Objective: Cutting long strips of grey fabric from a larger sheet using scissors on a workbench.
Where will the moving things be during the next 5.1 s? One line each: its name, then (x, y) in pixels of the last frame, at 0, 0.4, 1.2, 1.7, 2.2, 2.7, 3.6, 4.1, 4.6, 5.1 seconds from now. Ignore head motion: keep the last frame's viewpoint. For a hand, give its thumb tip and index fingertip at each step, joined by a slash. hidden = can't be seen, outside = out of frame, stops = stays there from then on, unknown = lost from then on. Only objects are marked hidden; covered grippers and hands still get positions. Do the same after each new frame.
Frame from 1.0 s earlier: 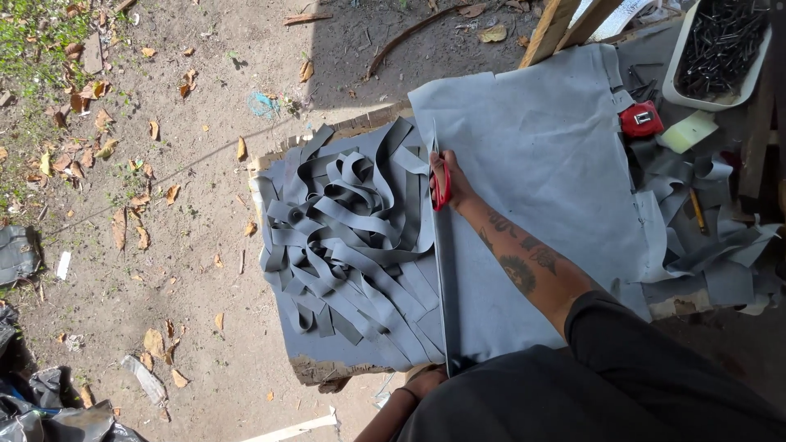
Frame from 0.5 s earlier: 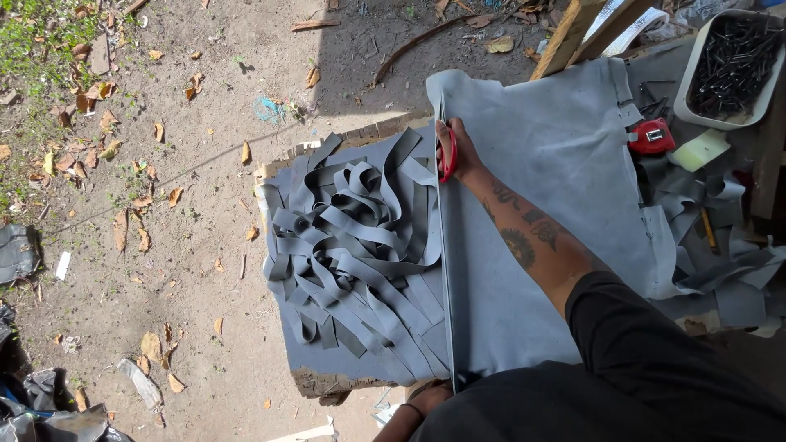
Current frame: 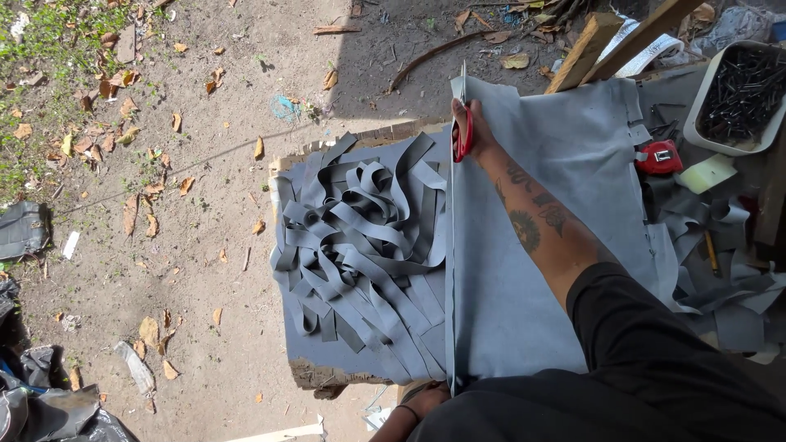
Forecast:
red-handled scissors: (463, 120) (504, 179) (669, 421) outside outside outside outside outside outside outside
long grey fabric strip: (452, 239) (472, 247) (413, 217) (401, 218) stops
large grey fabric sheet: (553, 227) (547, 233) (547, 233) (547, 233) (547, 233) (547, 233) (552, 242) (542, 254) (546, 254) (549, 272)
left hand: outside (436, 388)/(439, 394) (362, 268)/(364, 264) (512, 333)/(503, 311) (639, 276)/(623, 248) (691, 226)/(668, 202) (467, 395)/(452, 391) (464, 402)/(443, 383) (475, 402)/(448, 389) (478, 414)/(460, 406)
right hand: (454, 97)/(457, 106) (492, 164)/(494, 170) (669, 402)/(656, 395) outside outside outside outside outside outside outside

